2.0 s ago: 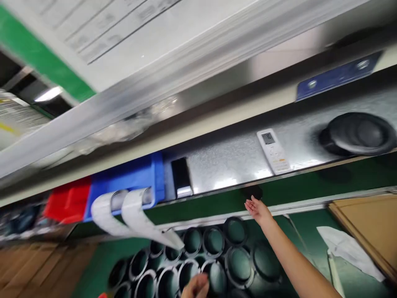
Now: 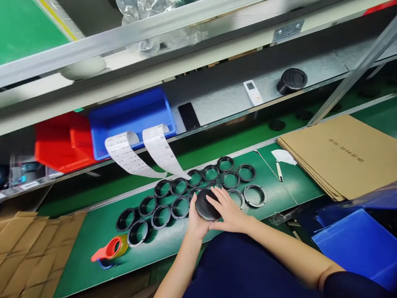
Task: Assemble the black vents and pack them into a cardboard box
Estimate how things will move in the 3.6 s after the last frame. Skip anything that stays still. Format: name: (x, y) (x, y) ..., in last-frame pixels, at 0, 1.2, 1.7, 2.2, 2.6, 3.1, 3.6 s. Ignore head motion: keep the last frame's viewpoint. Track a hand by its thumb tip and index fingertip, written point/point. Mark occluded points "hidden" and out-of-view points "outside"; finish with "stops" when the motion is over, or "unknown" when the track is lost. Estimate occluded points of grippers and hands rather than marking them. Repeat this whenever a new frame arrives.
black round louvered vent: (208, 204) (255, 191) (256, 192) stops
black round louvered vent: (304, 115) (304, 115) (268, 115) (242, 115) (208, 152) (197, 196) (204, 195)
right hand: (209, 231)/(205, 199) (251, 176)/(258, 167) unknown

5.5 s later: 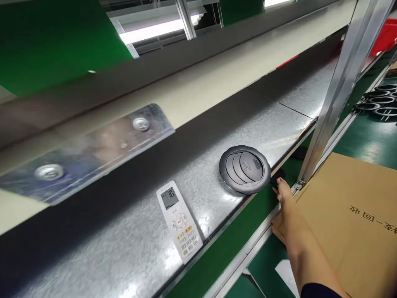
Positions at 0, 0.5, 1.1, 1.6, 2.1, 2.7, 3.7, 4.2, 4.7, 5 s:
black round louvered vent: (277, 178) outside hidden hidden hidden hidden hidden hidden hidden hidden
right hand: (277, 179)/(277, 178) outside unknown

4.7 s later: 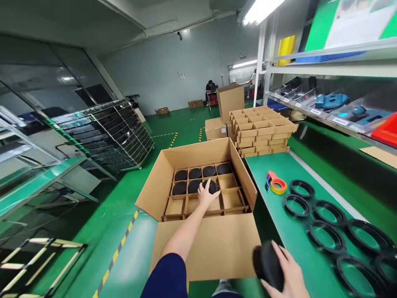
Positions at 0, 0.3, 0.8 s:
black round louvered vent: (269, 265) (224, 179) (226, 181)
right hand: (264, 271)/(270, 241) (219, 187)/(228, 173) (222, 187)/(227, 178)

